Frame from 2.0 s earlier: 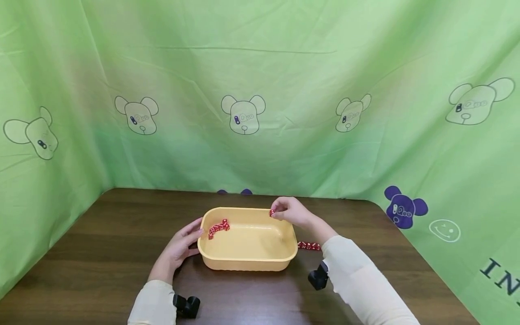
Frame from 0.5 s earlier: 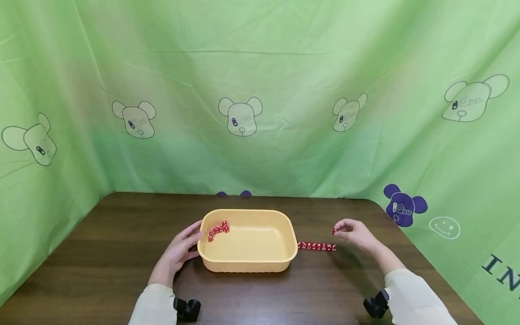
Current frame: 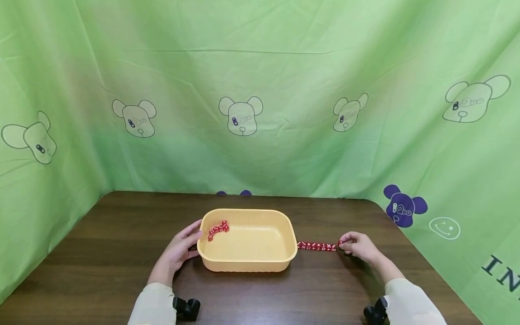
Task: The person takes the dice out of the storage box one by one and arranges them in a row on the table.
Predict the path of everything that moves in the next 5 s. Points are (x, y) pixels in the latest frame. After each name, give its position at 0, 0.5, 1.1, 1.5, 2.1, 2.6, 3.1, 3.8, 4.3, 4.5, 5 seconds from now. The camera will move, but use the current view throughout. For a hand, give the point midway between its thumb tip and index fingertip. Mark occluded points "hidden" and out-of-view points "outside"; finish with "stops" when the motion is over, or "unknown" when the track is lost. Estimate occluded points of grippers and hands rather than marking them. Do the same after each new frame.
right hand: (353, 245) (353, 249) (353, 248) (354, 233) (334, 209) (303, 200) (278, 203) (246, 216) (240, 223) (239, 225) (236, 226)

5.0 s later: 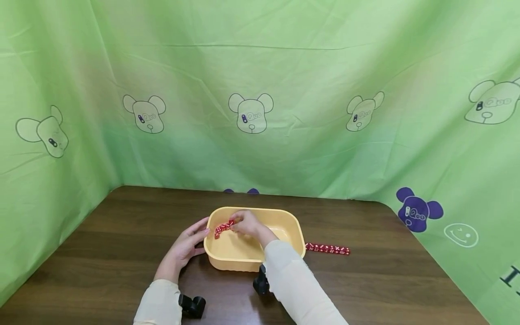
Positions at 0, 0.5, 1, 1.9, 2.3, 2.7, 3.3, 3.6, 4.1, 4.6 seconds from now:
red die with white pips: (232, 222) (231, 231) (231, 231) (230, 237) (230, 236) (233, 232) (249, 218) (264, 211) (302, 208) (334, 220)
right hand: (243, 224) (247, 230) (245, 231) (244, 240) (243, 239) (247, 235) (262, 221) (277, 214) (315, 210) (347, 222)

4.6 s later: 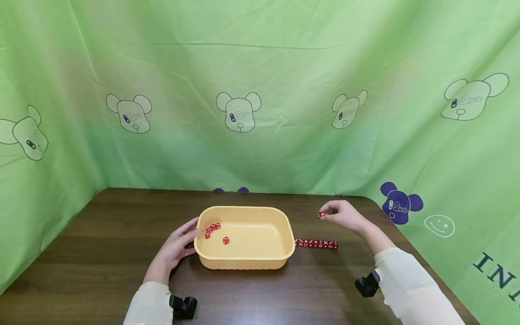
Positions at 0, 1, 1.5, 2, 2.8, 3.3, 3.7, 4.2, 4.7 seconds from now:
red die with white pips: (322, 215) (343, 240) (341, 244) stops
right hand: (334, 217) (355, 242) (355, 246) (353, 247) (351, 229) (330, 215) (312, 207) (283, 209) (259, 219)

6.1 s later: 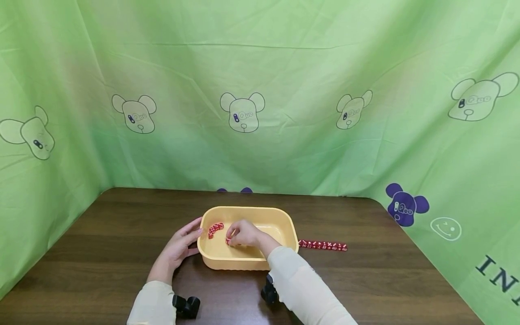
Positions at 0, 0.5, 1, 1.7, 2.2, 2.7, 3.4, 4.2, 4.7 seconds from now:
red die with white pips: (229, 241) (229, 241) (229, 237) (241, 225) (267, 215) (298, 215) (336, 230) (352, 245) (351, 248)
right hand: (242, 242) (243, 243) (242, 240) (255, 227) (281, 217) (311, 216) (349, 230) (366, 247) (364, 249)

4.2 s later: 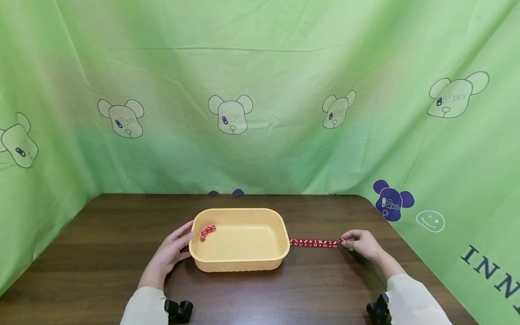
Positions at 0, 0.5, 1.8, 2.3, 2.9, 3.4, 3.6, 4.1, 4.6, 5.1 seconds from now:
right hand: (355, 242) (353, 245) (356, 235) (343, 216) (313, 206) (288, 205) (277, 205) (258, 208) (238, 213) (227, 220)

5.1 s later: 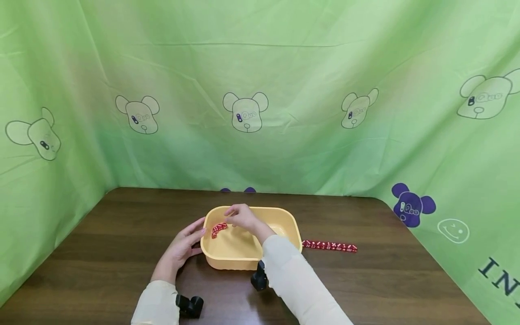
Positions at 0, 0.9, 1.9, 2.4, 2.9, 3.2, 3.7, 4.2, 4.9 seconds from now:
red die with white pips: (224, 226) (224, 226) (223, 227) (224, 230) (226, 228) (229, 224) (237, 215) (250, 212) (292, 212)
right hand: (239, 219) (237, 225) (239, 230) (239, 232) (240, 230) (243, 225) (250, 217) (262, 213) (305, 214)

